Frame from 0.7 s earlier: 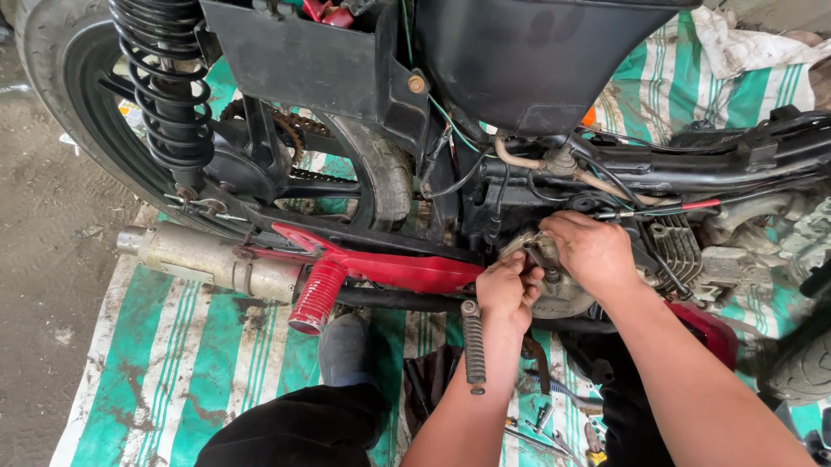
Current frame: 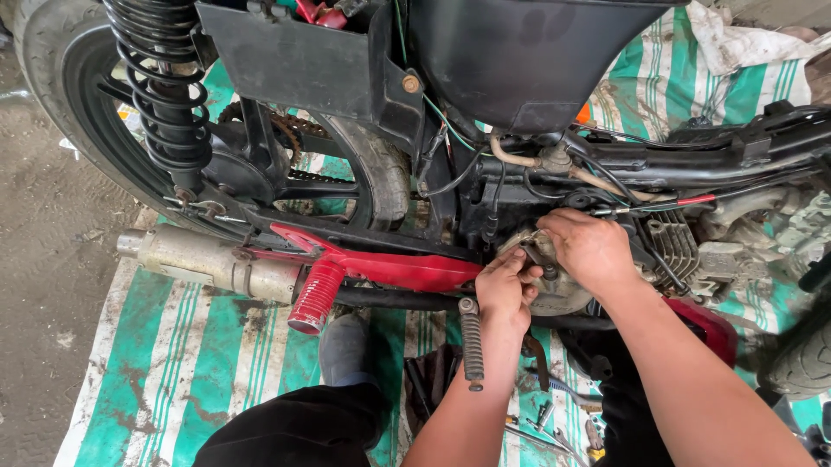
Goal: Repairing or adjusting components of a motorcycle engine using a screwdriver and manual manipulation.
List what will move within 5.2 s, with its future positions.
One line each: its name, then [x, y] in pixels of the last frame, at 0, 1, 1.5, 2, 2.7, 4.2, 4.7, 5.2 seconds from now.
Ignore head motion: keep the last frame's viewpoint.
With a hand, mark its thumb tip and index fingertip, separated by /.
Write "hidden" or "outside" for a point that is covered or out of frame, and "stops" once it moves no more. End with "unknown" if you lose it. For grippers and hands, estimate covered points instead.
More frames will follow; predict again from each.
left hand: [521, 255]/[523, 250] [515, 250]/[522, 250] [519, 250]/[524, 248] [516, 250]/[521, 253] [615, 258]/[610, 249] [530, 219]/[526, 222] [535, 224]/[530, 226] [531, 223]/[536, 224]
right hand: [548, 226]/[542, 227] [550, 227]/[543, 228] [550, 227]/[543, 226] [549, 232]/[544, 230] [540, 228]/[543, 229] [538, 270]/[548, 256] stops

